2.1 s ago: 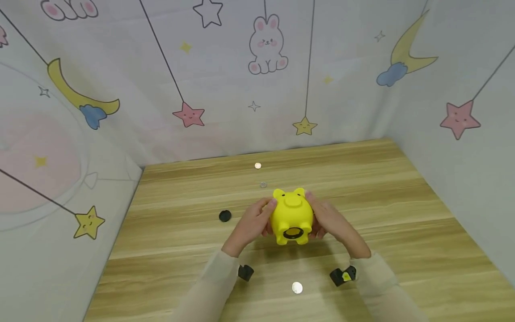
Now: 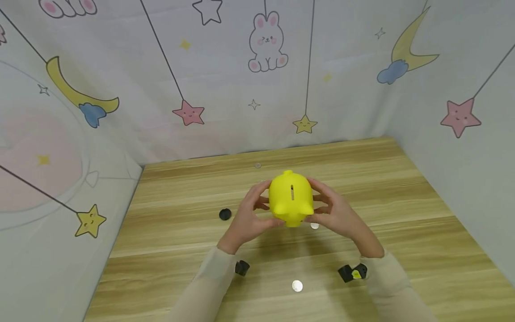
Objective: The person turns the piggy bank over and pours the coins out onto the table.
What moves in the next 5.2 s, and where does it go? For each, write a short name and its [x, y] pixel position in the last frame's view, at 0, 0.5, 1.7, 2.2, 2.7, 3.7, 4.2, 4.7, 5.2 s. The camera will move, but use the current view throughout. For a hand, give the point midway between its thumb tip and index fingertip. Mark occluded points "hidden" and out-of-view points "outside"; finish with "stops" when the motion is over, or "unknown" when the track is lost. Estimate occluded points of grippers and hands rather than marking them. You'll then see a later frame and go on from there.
yellow piggy bank: [291, 198] [290, 212] [290, 196] [290, 193] [289, 209] [288, 196] [289, 201] [288, 212] [289, 200]

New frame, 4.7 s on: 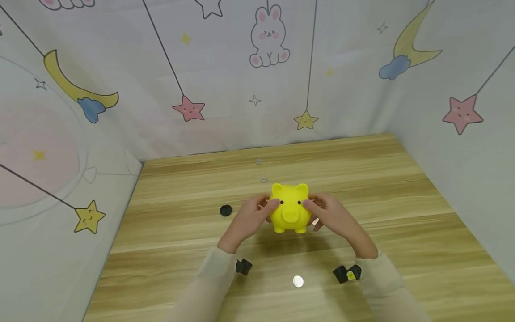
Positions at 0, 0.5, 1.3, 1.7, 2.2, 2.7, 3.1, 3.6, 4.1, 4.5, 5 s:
yellow piggy bank: [290, 208] [291, 197] [292, 215] [292, 207] [292, 196] [293, 192] [294, 199] [294, 211] [293, 197] [294, 190] [294, 192]
right hand: [297, 200] [300, 197] [299, 207] [297, 200] [300, 196] [303, 192] [302, 195] [301, 205] [302, 195] stops

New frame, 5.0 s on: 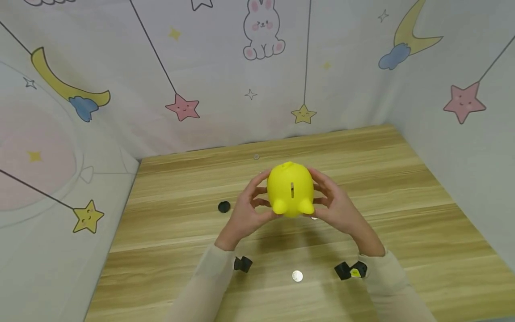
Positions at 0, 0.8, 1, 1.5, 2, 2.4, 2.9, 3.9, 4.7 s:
yellow piggy bank: [291, 189] [290, 208] [290, 200] [291, 191] [290, 191] [291, 209] [292, 207] [292, 191] [292, 208]
right hand: [300, 189] [296, 200] [297, 196] [299, 192] [299, 192] [296, 202] [298, 201] [300, 192] [300, 201]

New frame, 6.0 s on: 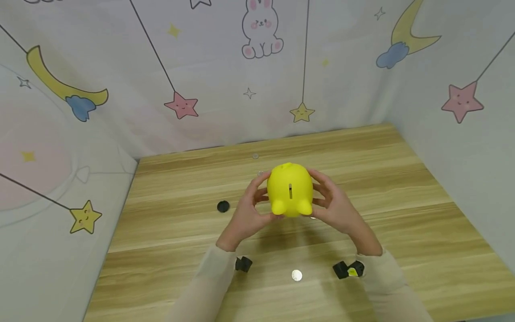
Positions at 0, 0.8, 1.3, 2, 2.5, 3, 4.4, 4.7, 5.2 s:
yellow piggy bank: [290, 189] [291, 191] [289, 201] [288, 199] [288, 190] [289, 190] [288, 190] [286, 192] [287, 194]

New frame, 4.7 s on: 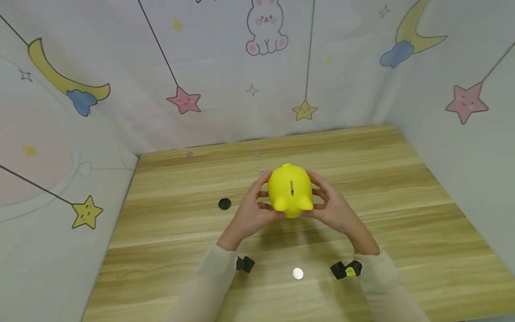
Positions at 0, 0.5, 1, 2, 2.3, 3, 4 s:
yellow piggy bank: [290, 190] [291, 191] [292, 211] [292, 201] [290, 189] [293, 209] [291, 200]
left hand: [274, 191] [275, 190] [275, 202] [277, 193] [275, 190] [275, 204] [276, 195]
right hand: [297, 191] [297, 190] [299, 204] [299, 193] [298, 189] [301, 201] [298, 194]

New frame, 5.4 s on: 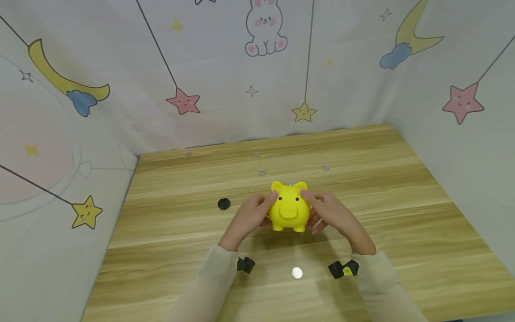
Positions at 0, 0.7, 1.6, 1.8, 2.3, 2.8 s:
yellow piggy bank: [289, 207] [289, 190] [289, 193] [288, 195] [287, 197] [286, 202]

